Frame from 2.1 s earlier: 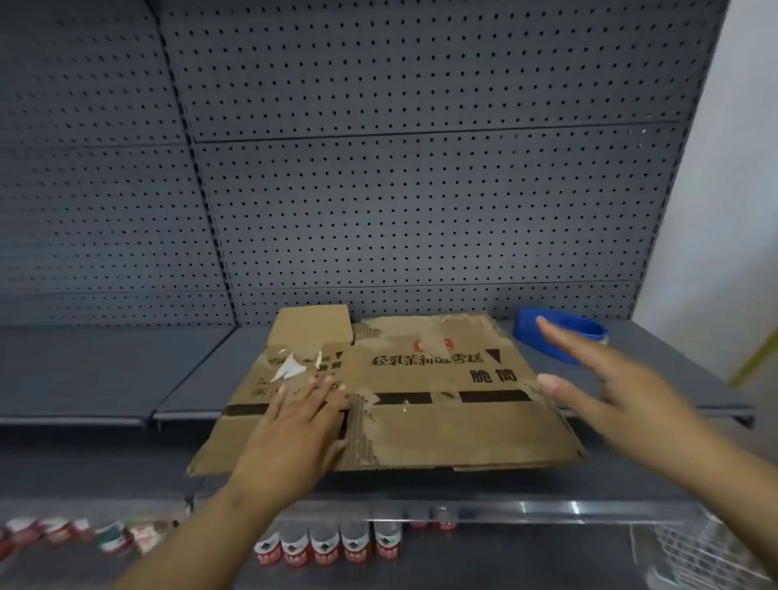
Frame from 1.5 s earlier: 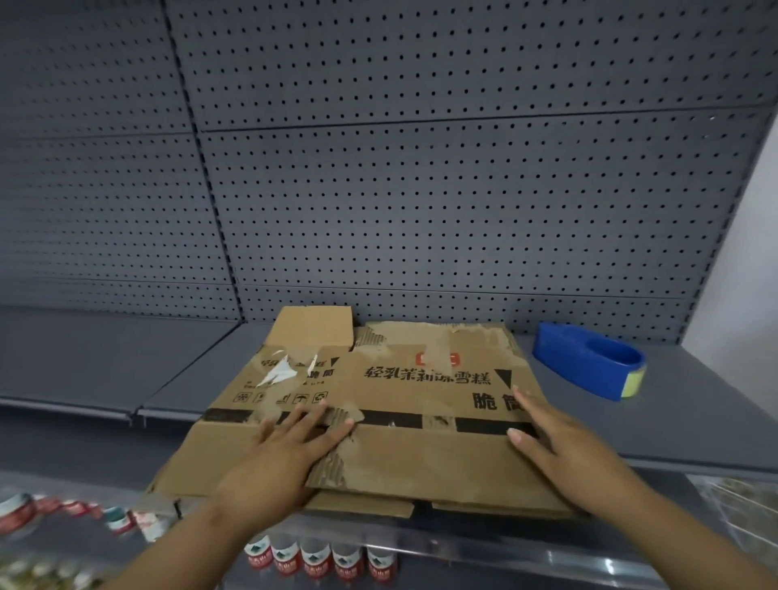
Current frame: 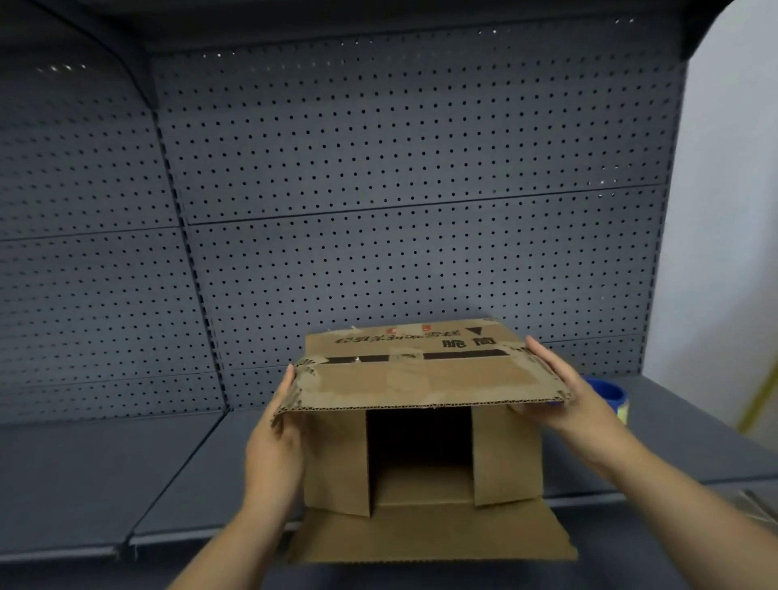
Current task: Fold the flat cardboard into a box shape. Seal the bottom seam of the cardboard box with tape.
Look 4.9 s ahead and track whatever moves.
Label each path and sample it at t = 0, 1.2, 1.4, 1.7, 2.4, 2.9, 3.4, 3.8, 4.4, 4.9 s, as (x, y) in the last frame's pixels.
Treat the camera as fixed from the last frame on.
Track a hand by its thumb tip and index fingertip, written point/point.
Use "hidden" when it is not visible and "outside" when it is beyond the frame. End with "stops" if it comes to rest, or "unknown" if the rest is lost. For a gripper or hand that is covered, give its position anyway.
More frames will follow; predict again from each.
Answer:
brown cardboard box: (422, 432) (412, 435) (418, 439) (419, 430) (419, 415) (425, 410) (431, 412) (435, 418) (445, 441) (445, 441)
blue tape dispenser: (608, 399) (608, 399) (608, 399) (608, 399) (608, 399) (608, 399) (577, 393) (561, 302) (597, 495) hidden
left hand: (295, 404)/(298, 360) (325, 443)/(310, 383) (347, 445)/(342, 374) (354, 446)/(345, 379) (409, 454)/(413, 401) (417, 442)/(418, 390) (415, 449)/(416, 396) (423, 458)/(412, 402) (374, 456)/(362, 411) (340, 459)/(389, 518)
right hand: (509, 409)/(519, 337) (509, 408)/(516, 351) (457, 451)/(469, 378) (471, 585)/(424, 464) (447, 465)/(448, 384) (540, 308)/(550, 298) (573, 408)/(557, 380) (547, 298)/(545, 265) (529, 403)/(495, 334) outside/(548, 529)

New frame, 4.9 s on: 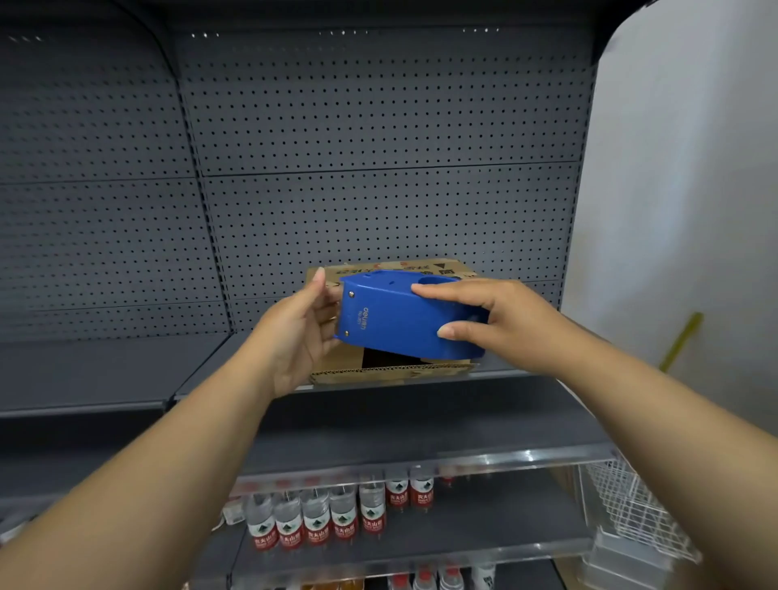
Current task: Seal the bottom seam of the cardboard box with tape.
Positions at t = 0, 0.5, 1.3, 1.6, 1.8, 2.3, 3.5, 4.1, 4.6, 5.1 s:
brown cardboard box: (391, 322) (391, 322) (391, 322) (391, 322) (391, 322) (391, 322) (384, 312) (378, 313) (384, 314) (388, 314)
blue tape dispenser: (410, 315) (411, 385) (464, 386) (461, 355) (455, 334) (435, 317) (416, 308) (405, 314) (395, 319) (380, 321)
left hand: (329, 271)/(352, 298) (348, 344)/(362, 358) (360, 369)/(369, 375) (372, 360)/(380, 362) (374, 349)/(383, 352) (369, 338)/(378, 340) (347, 305)/(353, 289) (337, 325)/(343, 321) (326, 336)/(333, 330) (307, 331)/(317, 325)
right hand: (435, 329)/(410, 273) (438, 393)/(410, 333) (486, 398)/(466, 356) (482, 372)/(461, 338) (474, 353)/(454, 321) (452, 332)/(436, 304) (434, 325)/(422, 297) (426, 330)/(412, 301) (414, 332)/(399, 305) (394, 335)/(381, 306)

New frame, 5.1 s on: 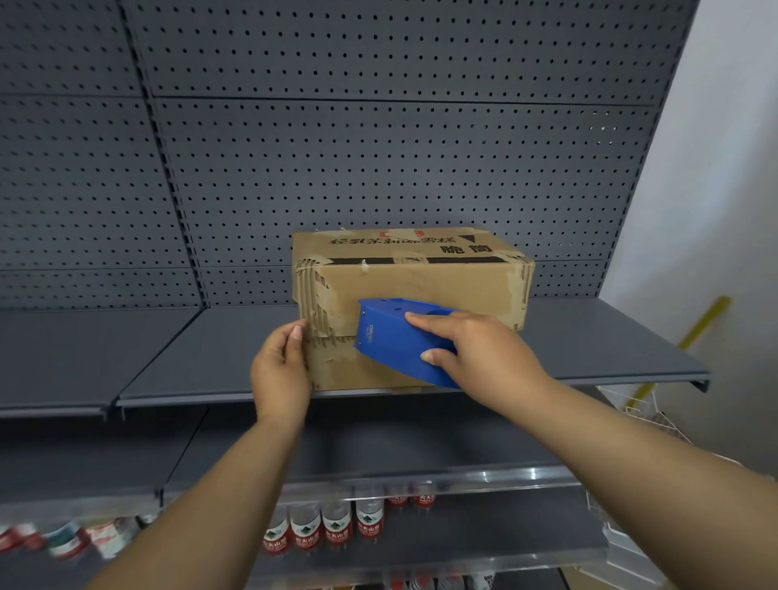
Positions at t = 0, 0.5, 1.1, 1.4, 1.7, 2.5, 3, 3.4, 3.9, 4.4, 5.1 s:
brown cardboard box: (410, 309) (412, 308) (415, 309) (413, 308) (394, 309) (397, 309) (405, 308) stops
left hand: (295, 327)/(309, 317) (290, 325)/(300, 316) (335, 327)/(323, 299) (345, 332)/(330, 300) (322, 333)/(308, 304) (292, 330)/(300, 313) (292, 332)/(300, 316) (291, 328)/(300, 317) (288, 327)/(298, 314) (288, 322)/(283, 307) (300, 331)/(293, 318)
right hand: (420, 344)/(402, 299) (411, 343)/(395, 300) (423, 345)/(408, 301) (425, 342)/(410, 299) (420, 341)/(406, 296) (405, 341)/(389, 298) (403, 343)/(388, 298) stops

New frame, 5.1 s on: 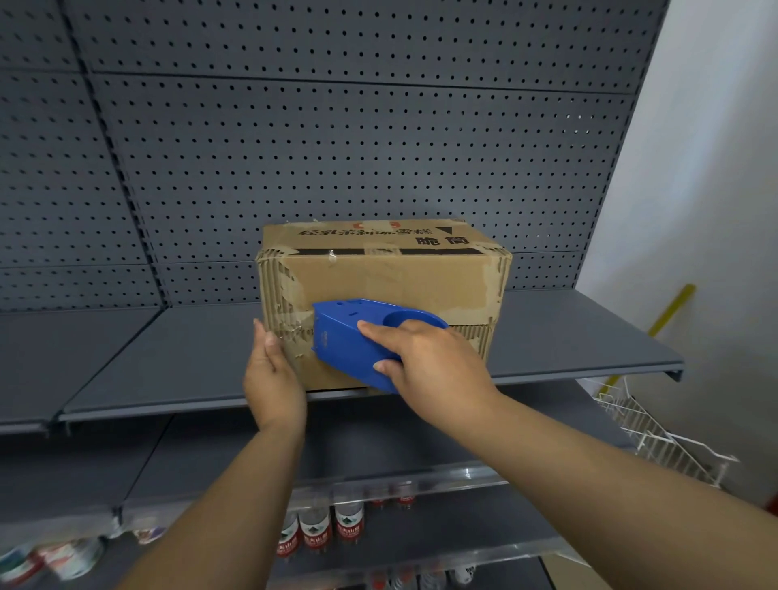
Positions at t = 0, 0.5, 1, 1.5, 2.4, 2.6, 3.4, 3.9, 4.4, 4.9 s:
blue tape dispenser: (374, 343) (374, 342) (376, 342) (384, 341) (411, 338) (451, 338) (450, 330) (457, 334) (513, 329) (575, 328)
left hand: (266, 334)/(258, 319) (269, 332)/(258, 311) (283, 298)/(258, 278) (282, 298)/(264, 278) (280, 299)/(255, 276) (281, 298)/(256, 274) (376, 311)/(370, 267) (386, 326)/(390, 285) stops
right hand: (373, 345)/(354, 300) (374, 344)/(353, 299) (376, 348)/(353, 303) (390, 346)/(361, 303) (423, 393)/(395, 314) (467, 396)/(438, 315) (441, 346)/(414, 280) (444, 367)/(419, 300) (524, 393)/(500, 312) (597, 401)/(573, 314)

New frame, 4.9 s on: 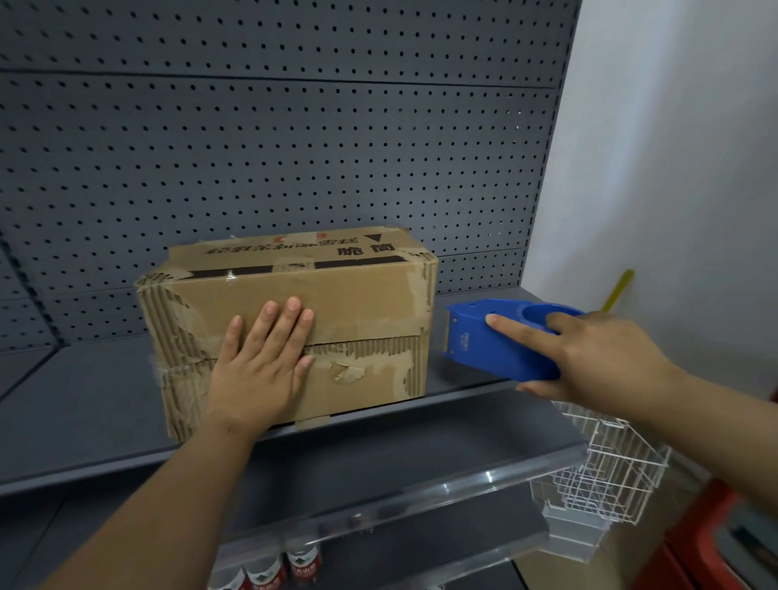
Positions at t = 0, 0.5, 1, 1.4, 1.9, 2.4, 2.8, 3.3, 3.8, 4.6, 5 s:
blue tape dispenser: (511, 338) (505, 337) (493, 327) (486, 332) (478, 335) (468, 307) (457, 315) (462, 322) stops
left hand: (308, 350)/(304, 304) (295, 360)/(294, 316) (295, 364)/(291, 317) (297, 363)/(293, 316) (298, 363)/(294, 315) (297, 362)/(293, 317) (296, 365)/(292, 319) (296, 365)/(292, 319) (284, 371)/(275, 318) (168, 359)/(145, 333) (175, 356)/(162, 332)
right hand: (536, 418)/(506, 324) (516, 389)/(484, 305) (519, 391)/(482, 315) (481, 362)/(451, 291) (472, 355)/(444, 288) (459, 328)/(455, 270) (451, 328)/(441, 294) (448, 310)/(442, 326) (417, 328)/(420, 316) (429, 334)/(425, 321) (421, 331)/(424, 323)

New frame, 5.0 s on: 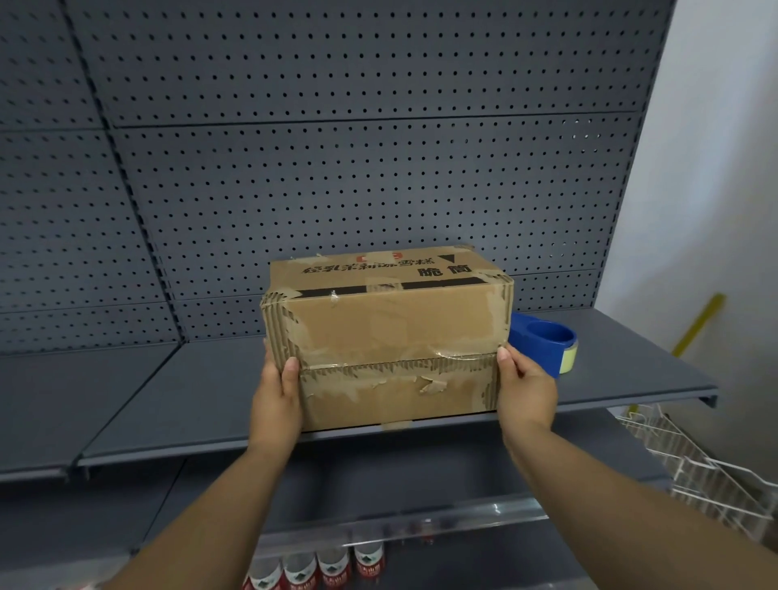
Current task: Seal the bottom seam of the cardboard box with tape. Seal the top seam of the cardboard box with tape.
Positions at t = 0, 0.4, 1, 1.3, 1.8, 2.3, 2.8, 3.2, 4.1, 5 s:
blue tape dispenser: (541, 343) (541, 343) (541, 343) (541, 343) (541, 343) (538, 335) (537, 245) (412, 140) hidden outside
left hand: (291, 355)/(278, 335) (292, 354)/(266, 334) (288, 355)/(282, 343) (289, 358)/(292, 350) (291, 356)/(264, 334) (263, 335)/(299, 347) (203, 260)/(227, 279) outside/(258, 14) unknown
right hand: (502, 347)/(503, 340) (492, 345)/(499, 345) (509, 347)/(493, 350) (508, 349)/(495, 344) (498, 346)/(507, 336) (515, 342)/(529, 348) (539, 251)/(548, 259) (437, 189)/(435, 164) unknown

